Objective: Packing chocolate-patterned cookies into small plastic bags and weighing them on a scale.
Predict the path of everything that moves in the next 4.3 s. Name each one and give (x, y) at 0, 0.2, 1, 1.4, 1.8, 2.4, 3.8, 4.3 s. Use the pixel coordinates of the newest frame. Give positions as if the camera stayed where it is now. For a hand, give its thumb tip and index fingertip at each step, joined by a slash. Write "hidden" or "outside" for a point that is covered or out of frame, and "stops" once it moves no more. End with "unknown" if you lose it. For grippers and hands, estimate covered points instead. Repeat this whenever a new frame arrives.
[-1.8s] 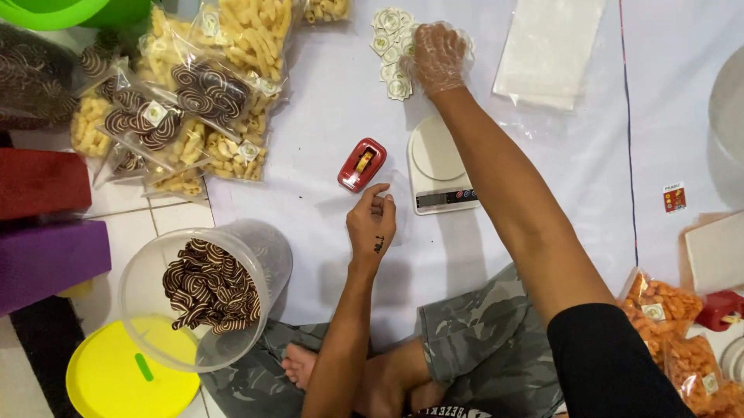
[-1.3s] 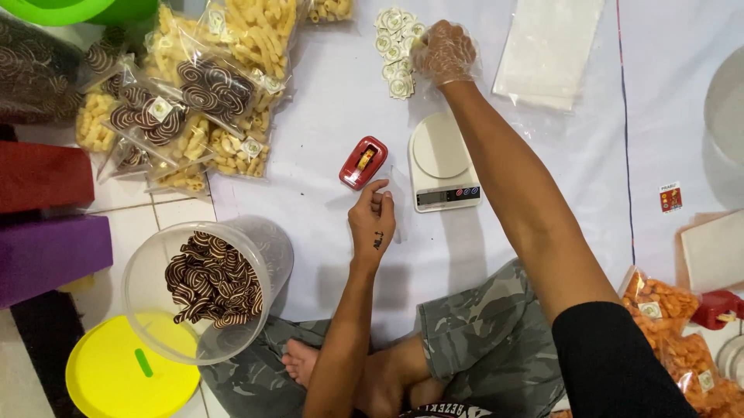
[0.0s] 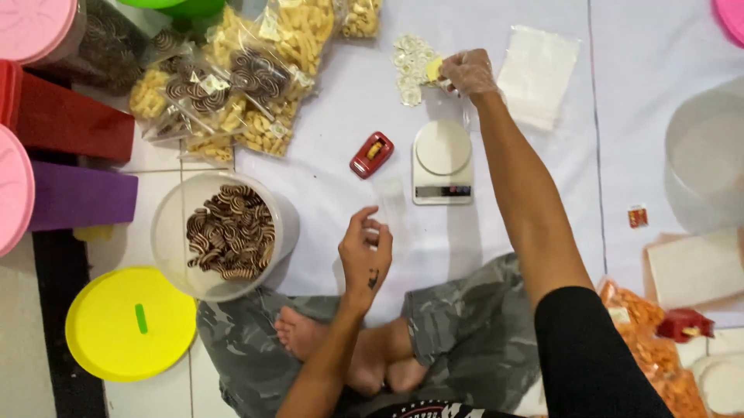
small clear plastic bag: (387, 207) (363, 197) (374, 192) (376, 193) (376, 190) (375, 189) (423, 247) (412, 267)
small yellow-backed label: (434, 71) hidden hidden hidden hidden hidden (435, 96) (435, 96)
left hand: (384, 230)/(375, 208) (370, 228)/(358, 211) (390, 211)/(382, 197) (393, 205)/(384, 191) (394, 205)/(385, 189) (392, 206)/(384, 192) (415, 237)/(397, 202) (412, 262)/(394, 230)
right hand: (442, 69)/(441, 71) (426, 66)/(435, 60) (399, 77)/(397, 69) (410, 81)/(401, 77) (411, 89)/(401, 80) (401, 103)/(405, 88) (425, 236)/(432, 233) (419, 249)/(443, 251)

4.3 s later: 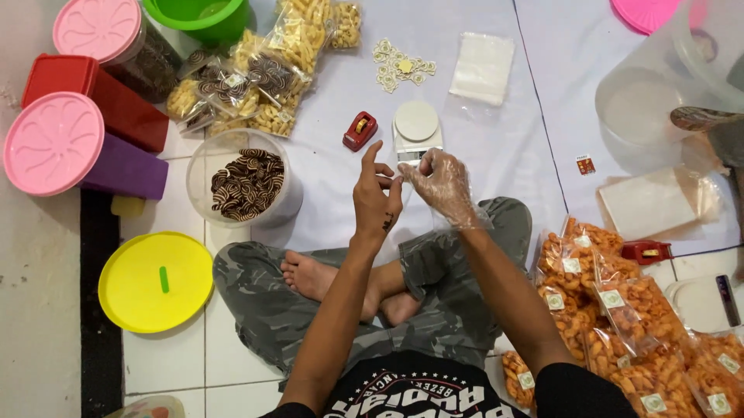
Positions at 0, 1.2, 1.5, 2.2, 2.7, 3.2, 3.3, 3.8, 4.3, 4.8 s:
small clear plastic bag: (398, 186) (368, 177) (365, 172) (382, 170) (389, 179) (367, 190) (360, 189) (349, 181) (342, 182) (205, 148)
small yellow-backed label: hidden hidden hidden (351, 186) (369, 187) (360, 191) (359, 192) (354, 194) (349, 196) (195, 160)
left hand: (397, 180)/(379, 144) (349, 179)/(339, 140) (362, 172)/(344, 140) (345, 180)/(353, 181) (341, 186)/(324, 170) (336, 176)/(334, 163) (327, 174)/(327, 161) (327, 187)/(333, 156) (314, 190)/(306, 170) (174, 167)/(157, 145)
right hand: (402, 170)/(423, 176) (374, 181)/(384, 155) (369, 173)/(368, 141) (405, 156)/(408, 108) (404, 152)/(401, 143) (385, 189)/(367, 171) (389, 198)/(355, 189) (382, 193)/(341, 156) (376, 171)/(331, 140) (208, 171)/(185, 111)

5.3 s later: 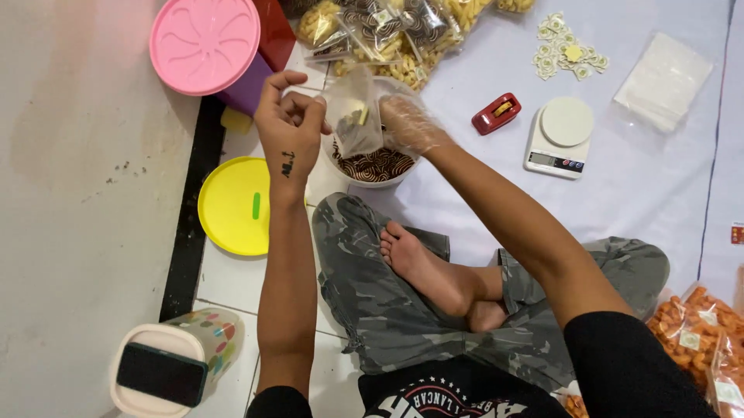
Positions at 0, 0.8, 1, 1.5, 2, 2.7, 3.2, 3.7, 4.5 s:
small clear plastic bag: (355, 111) (350, 111) (350, 106) (373, 130) (363, 128) (346, 128) (351, 134) (358, 132) (339, 135)
small yellow-backed label: (362, 115) (353, 102) (357, 113) (357, 119) (356, 124) (346, 141) (347, 142) (342, 143) hidden
bunch of chocolate swirl cookies: hidden hidden (412, 80) (378, 119) (354, 127) (344, 137) (346, 138) (357, 131) (336, 137)
left hand: (318, 103)/(304, 79) (328, 115)/(316, 92) (334, 111)/(322, 88) (359, 127)/(350, 101) (332, 117)/(320, 95) (329, 131)/(318, 109) (327, 132)/(315, 108) (330, 125)/(318, 103) (293, 127)/(281, 104)
right hand: (382, 136)/(385, 119) (356, 136)/(362, 133) (393, 101)/(395, 91) (366, 112)/(369, 108) (395, 54)/(382, 57) (367, 137)/(369, 104) (365, 140)/(371, 133) (376, 81)/(384, 66) (393, 133)/(390, 131)

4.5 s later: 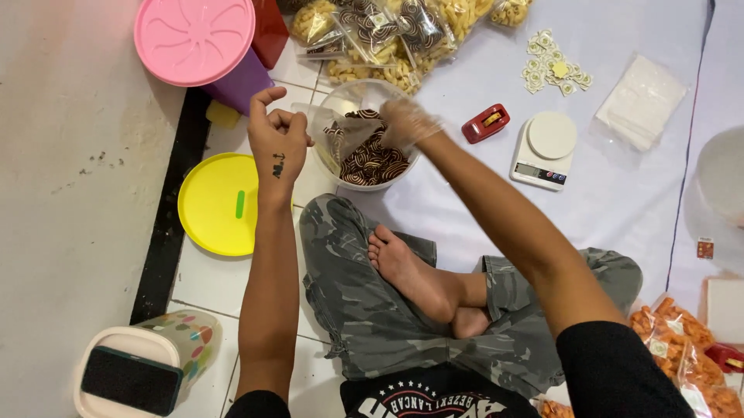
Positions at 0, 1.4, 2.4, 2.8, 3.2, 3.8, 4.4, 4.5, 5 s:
small clear plastic bag: (343, 131) (345, 131) (347, 124) (344, 122) (372, 127) (405, 104) (360, 126) (356, 129) (342, 129)
bunch of chocolate swirl cookies: (339, 134) (339, 131) (339, 129) (337, 129) (370, 136) (365, 135) (359, 135) (350, 139) (340, 137)
left hand: (296, 121)/(284, 95) (306, 126)/(292, 101) (303, 112)/(291, 82) (303, 115)/(294, 86) (339, 99)/(339, 53) (362, 91)/(362, 87) (351, 126)/(341, 101) (336, 127)/(334, 116) (309, 123)/(309, 108)
right hand: (393, 131)/(389, 129) (375, 112)/(381, 108) (398, 46)/(387, 50) (361, 93)/(366, 103) (386, 89)/(395, 108) (450, 82)/(466, 103) (374, 97)/(385, 94) (363, 81)/(373, 86) (359, 111)/(360, 90)

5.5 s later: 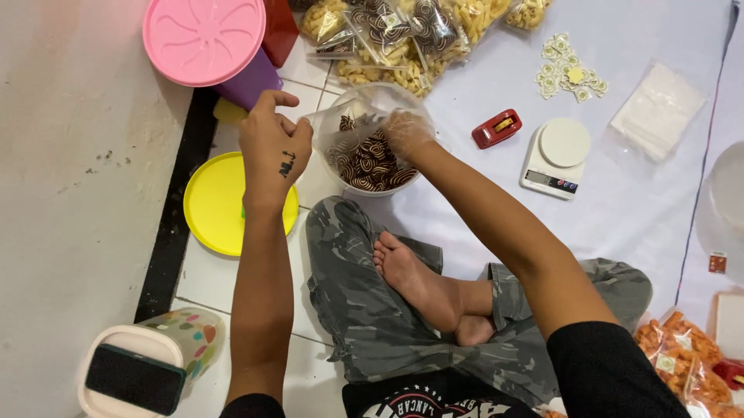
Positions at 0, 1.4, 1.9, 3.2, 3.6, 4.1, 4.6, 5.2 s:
small clear plastic bag: (345, 128) (331, 129) (339, 132) (361, 124) (457, 114) (587, 144) (571, 163) (571, 172)
bunch of chocolate swirl cookies: (345, 137) (337, 141) (342, 138) (365, 135) (450, 116) (578, 153) (581, 147) (581, 155)
left hand: (299, 127)/(295, 108) (280, 120)/(281, 121) (294, 126)/(294, 127) (332, 115)/(325, 103) (400, 107)/(400, 113) (547, 122)/(554, 120) (538, 198)/(536, 168) (521, 223)/(507, 184)
right hand: (397, 128)/(399, 138) (374, 126)/(374, 119) (376, 134)/(340, 129) (369, 95)/(393, 118) (520, 92)/(537, 106) (628, 136)/(647, 144) (582, 201)/(590, 203) (569, 220)/(594, 212)

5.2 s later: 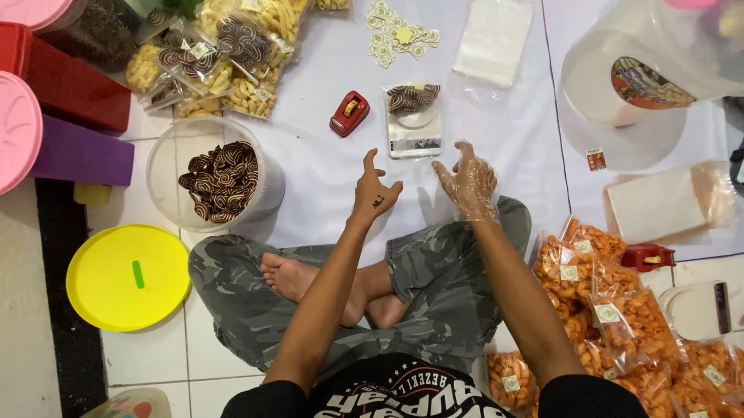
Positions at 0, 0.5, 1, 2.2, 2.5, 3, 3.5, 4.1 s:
small clear plastic bag: (414, 118) (414, 118) (422, 136) (378, 153) (375, 158) (385, 154) (378, 157) (378, 187)
bunch of chocolate swirl cookies: (413, 99) (413, 99) (432, 155) (359, 193) (365, 192) (371, 191) (368, 194) (383, 219)
left hand: (398, 183)/(374, 151) (390, 187)/(366, 155) (398, 208)/(377, 165) (356, 195)/(362, 161) (351, 199)/(366, 165) (366, 207)/(376, 169) (357, 202)/(354, 159) (323, 176)/(341, 172)
right hand: (437, 164)/(458, 148) (435, 156)/(460, 128) (434, 81)/(433, 97) (426, 164)/(437, 155) (426, 207)/(413, 160) (431, 178)/(438, 162) (401, 168)/(400, 165) (429, 185)/(426, 190)

